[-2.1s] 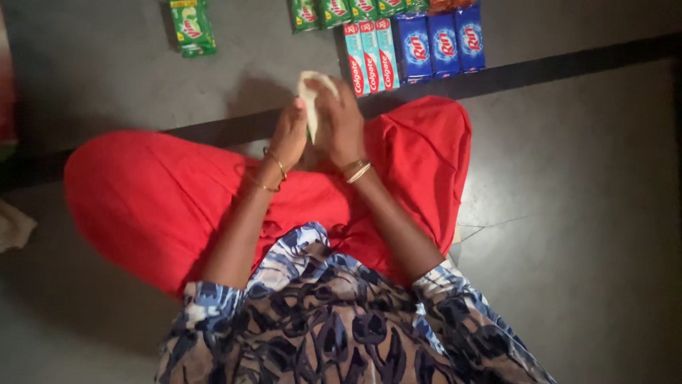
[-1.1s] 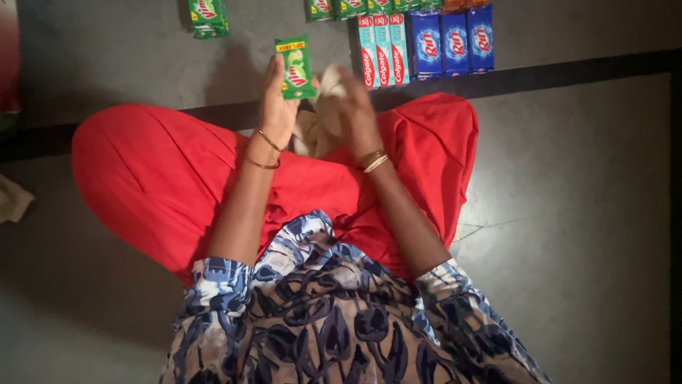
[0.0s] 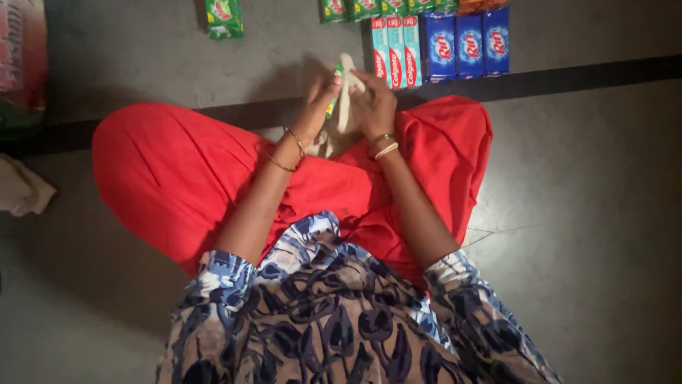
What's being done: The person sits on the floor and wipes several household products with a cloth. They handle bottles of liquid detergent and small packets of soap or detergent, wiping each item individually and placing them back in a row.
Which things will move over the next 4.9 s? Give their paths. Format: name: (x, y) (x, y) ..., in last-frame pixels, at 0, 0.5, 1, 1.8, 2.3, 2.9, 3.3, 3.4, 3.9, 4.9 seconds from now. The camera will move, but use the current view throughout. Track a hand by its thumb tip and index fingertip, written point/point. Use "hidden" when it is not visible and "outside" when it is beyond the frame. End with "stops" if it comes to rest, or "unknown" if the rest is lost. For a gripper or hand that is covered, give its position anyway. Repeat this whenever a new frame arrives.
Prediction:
cream wiping cloth: (344, 105) (332, 108) (329, 102) (330, 102) (328, 104) (359, 98) (357, 90) (366, 93) (356, 120) (349, 92)
green Vim soap packet: (335, 91) (259, 17) (252, 8) (241, 5) (259, 11) stops
green Vim soap packet: (334, 10) (334, 10) (334, 10) (334, 10) (329, 0) (334, 39) (339, 95) (346, 96) (351, 95) (330, 115)
left hand: (333, 79)/(333, 71) (283, 21)/outside (303, 31)/(260, 8) (297, 17)/outside (335, 15)/outside (320, 31)/(332, 17) (323, 84)/(350, 74) (327, 91)/(351, 78) (323, 91)/(346, 84) (330, 102)/(343, 84)
right hand: (349, 90)/(354, 73) (341, 94)/(345, 75) (336, 92)/(339, 70) (337, 94)/(339, 73) (331, 102)/(331, 82) (382, 72)/(392, 53) (362, 92)/(364, 68) (370, 94)/(370, 65) (378, 84)/(369, 74) (349, 90)/(346, 73)

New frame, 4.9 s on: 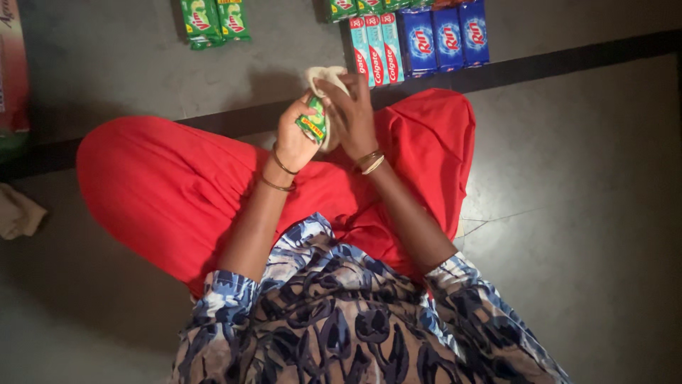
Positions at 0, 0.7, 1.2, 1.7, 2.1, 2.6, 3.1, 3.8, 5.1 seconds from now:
cream wiping cloth: (330, 96) (299, 114) (327, 105) (344, 120) (336, 119) (322, 124) (323, 113) (322, 115) (327, 121)
green Vim soap packet: (313, 119) (297, 88) (306, 101) (334, 92) (321, 79) (243, 26) (231, 11) (234, 17) (234, 17)
green Vim soap packet: (341, 7) (341, 7) (341, 7) (341, 7) (341, 7) (341, 7) (341, 7) (341, 7) outside
left hand: (313, 107)/(324, 88) (250, 77)/(299, 64) (295, 93)/(313, 71) (324, 101)/(321, 86) (314, 100)/(310, 87) (250, 30)/(228, 17) (232, 23)/(215, 2) (216, 37)/(185, 10) (357, 8)/outside
right hand: (330, 94)/(326, 78) (301, 137)/(290, 119) (328, 103)/(325, 84) (349, 87)/(362, 77) (327, 104)/(345, 91) (327, 111)/(341, 97) (322, 106)/(340, 89) (322, 105)/(341, 88) (315, 133)/(319, 108)

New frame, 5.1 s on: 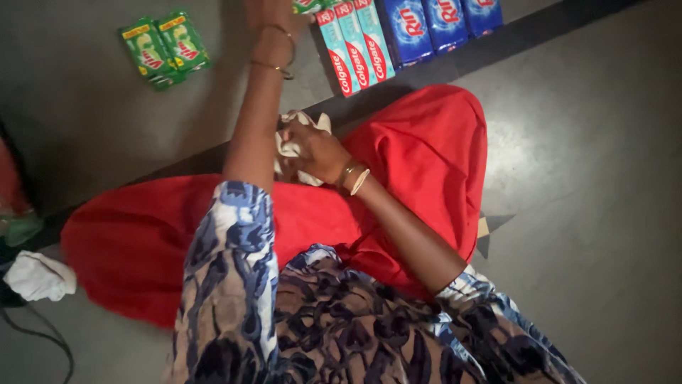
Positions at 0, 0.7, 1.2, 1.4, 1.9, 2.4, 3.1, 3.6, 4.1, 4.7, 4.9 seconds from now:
cream wiping cloth: (298, 147) (312, 136) (291, 148) (303, 140) (290, 132) (284, 143) (289, 142) (291, 139) (296, 148) stops
green Vim soap packet: (304, 4) (250, 107) (288, 120) (298, 139) (272, 118) (262, 122) (273, 129) (278, 123) (188, 52) (189, 40) (190, 41)
left hand: (312, 14)/outside (264, 129)/(236, 76) (296, 136)/(298, 108) (308, 144)/(314, 119) (246, 102)/(273, 96) (239, 102)/(269, 100) (252, 111)/(278, 105) (262, 105)/(259, 84) (203, 42)/(127, 16) (209, 42)/(132, 26) (208, 38)/(133, 24)
right hand: (287, 162)/(287, 136) (326, 108)/(336, 82) (292, 152)/(280, 125) (313, 128)/(300, 108) (290, 160)/(265, 144) (292, 151)/(284, 142) (300, 145)/(277, 126) (298, 140)/(286, 122) (296, 141)/(283, 123) (291, 141)/(275, 119) (292, 142)/(276, 119)

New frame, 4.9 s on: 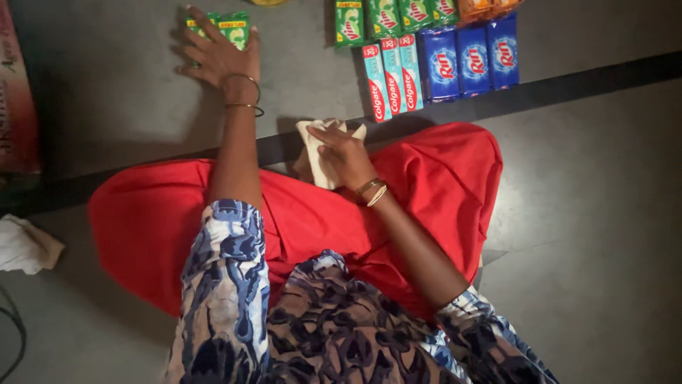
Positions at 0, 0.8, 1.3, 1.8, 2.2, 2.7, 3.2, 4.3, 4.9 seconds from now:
cream wiping cloth: (323, 151) (326, 152) (331, 146) (326, 130) (347, 158) (309, 150) (309, 152) (315, 151) (326, 144)
green Vim soap packet: (350, 23) (350, 23) (325, 18) (331, 87) (337, 143) (298, 107) (310, 113) (304, 130) (280, 49)
left hand: (255, 35)/(187, 8) (312, 34)/(284, 1) (340, 26)/(330, 14) (292, 98)/(332, 105) (325, 134)/(342, 134) (269, 104)/(303, 114) (293, 112)/(314, 114) (292, 109)/(316, 101) (304, 58)/(267, 13)
right hand: (321, 150)/(310, 125) (322, 153)/(311, 131) (326, 149)/(316, 128) (333, 149)/(328, 121) (355, 118)/(352, 123) (301, 171)/(286, 151) (320, 156)/(314, 138) (326, 156)/(318, 137) (342, 128)/(343, 110)

